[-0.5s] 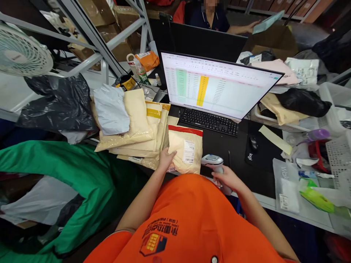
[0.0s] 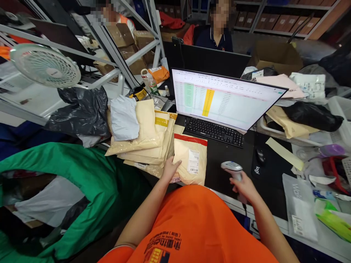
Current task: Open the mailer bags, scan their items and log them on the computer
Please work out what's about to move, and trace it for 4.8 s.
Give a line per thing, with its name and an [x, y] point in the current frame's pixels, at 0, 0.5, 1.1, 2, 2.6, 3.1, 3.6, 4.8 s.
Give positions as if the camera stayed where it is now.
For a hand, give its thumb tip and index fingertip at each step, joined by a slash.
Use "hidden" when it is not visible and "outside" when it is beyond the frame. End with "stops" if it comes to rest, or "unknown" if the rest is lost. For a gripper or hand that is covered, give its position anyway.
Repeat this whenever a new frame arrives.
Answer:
yellow padded mailer with red strip: [190, 160] [192, 148] [198, 160] [204, 163] [201, 163] [197, 165] [196, 165] [208, 167]
handheld barcode scanner: [235, 175] [273, 185] stops
slim black utility knife: [235, 172] [235, 172] [238, 174] [250, 154] [219, 152] [243, 172] [238, 173] [238, 173]
left hand: [182, 160]/[180, 158] [184, 159]/[183, 160] [177, 162]/[176, 160] [184, 161]/[188, 161] [188, 159]/[189, 162] [187, 165]/[184, 163] [182, 156]/[181, 159] [180, 181]/[181, 172]
right hand: [231, 178]/[234, 175] [266, 186]/[274, 185] [239, 182]/[242, 179] [253, 167]/[253, 161] [232, 160]/[222, 152] [245, 175]/[247, 167] [195, 175]/[194, 176] [202, 159]/[204, 157]

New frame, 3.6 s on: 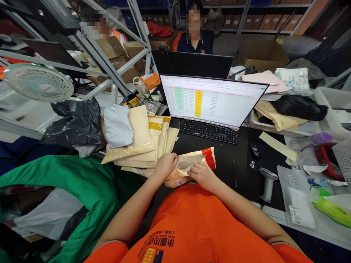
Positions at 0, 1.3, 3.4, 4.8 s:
yellow padded mailer with red strip: [190, 165] [201, 165] [206, 176] [206, 176]
item in white plastic bag: hidden [208, 174] hidden [188, 164]
left hand: [176, 157]/[175, 161] [174, 182]/[176, 173] unknown
right hand: [188, 174]/[189, 175] [193, 158]/[196, 156] [209, 141]/[211, 136] [249, 151]/[253, 147]

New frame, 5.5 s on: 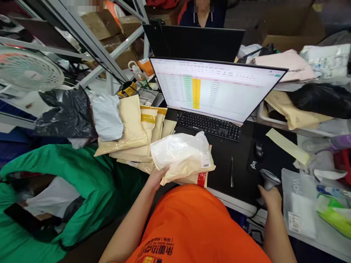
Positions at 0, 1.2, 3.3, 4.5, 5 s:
yellow padded mailer with red strip: [197, 178] [197, 178] outside hidden hidden
handheld barcode scanner: [269, 181] [267, 178] [281, 223] stops
item in white plastic bag: [182, 156] [173, 159] hidden outside hidden
left hand: [171, 166]/[171, 159] [164, 176]/[163, 162] unknown
right hand: [259, 182]/[266, 182] [260, 175]/[262, 178] outside outside unknown

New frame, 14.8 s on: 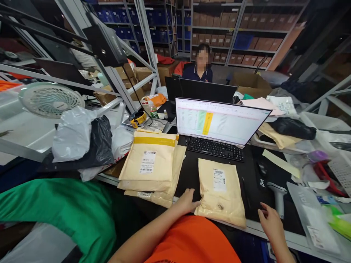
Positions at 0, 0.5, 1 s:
left hand: [201, 204]/[196, 191] [207, 197]/[205, 198] [206, 203]/[203, 202]
right hand: [261, 210]/[259, 205] [242, 170]/[243, 167] [231, 162]/[228, 157]

